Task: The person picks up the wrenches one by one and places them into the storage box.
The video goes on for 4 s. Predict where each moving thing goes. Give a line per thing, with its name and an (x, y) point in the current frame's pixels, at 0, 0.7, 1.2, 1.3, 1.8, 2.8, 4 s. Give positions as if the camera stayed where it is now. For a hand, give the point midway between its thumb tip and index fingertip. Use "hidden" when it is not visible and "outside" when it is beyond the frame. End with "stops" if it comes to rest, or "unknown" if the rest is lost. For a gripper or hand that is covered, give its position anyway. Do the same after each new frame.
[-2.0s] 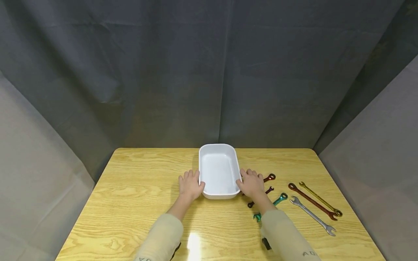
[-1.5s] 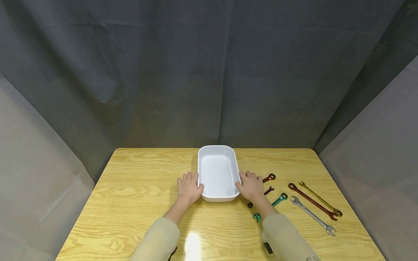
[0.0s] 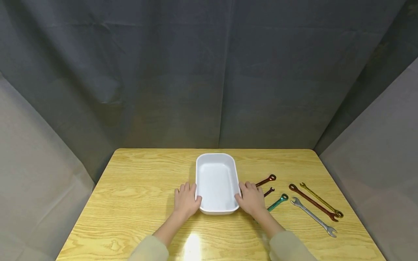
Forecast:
white storage box: (217, 183) (217, 188) (217, 191) (217, 191) (217, 195) stops
left hand: (204, 189) (203, 195) (203, 198) (203, 199) (202, 204) (202, 199) (202, 195)
right hand: (243, 188) (244, 193) (244, 197) stops

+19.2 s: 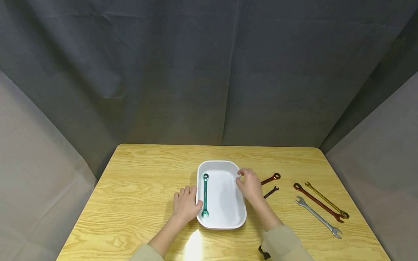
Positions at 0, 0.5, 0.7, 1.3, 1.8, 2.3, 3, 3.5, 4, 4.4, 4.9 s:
right hand: (243, 174) (256, 177) (261, 180) (268, 189) (273, 192) (275, 192) (273, 192) (274, 192) (274, 191) (272, 189) (272, 183)

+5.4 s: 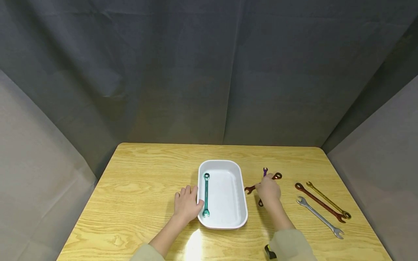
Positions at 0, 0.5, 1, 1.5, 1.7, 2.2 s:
small purple wrench: (263, 186) (258, 185) (250, 185) (241, 185) (236, 186) (228, 189)
right hand: (269, 178) (264, 177) (255, 179) (246, 180) (242, 179) (234, 181)

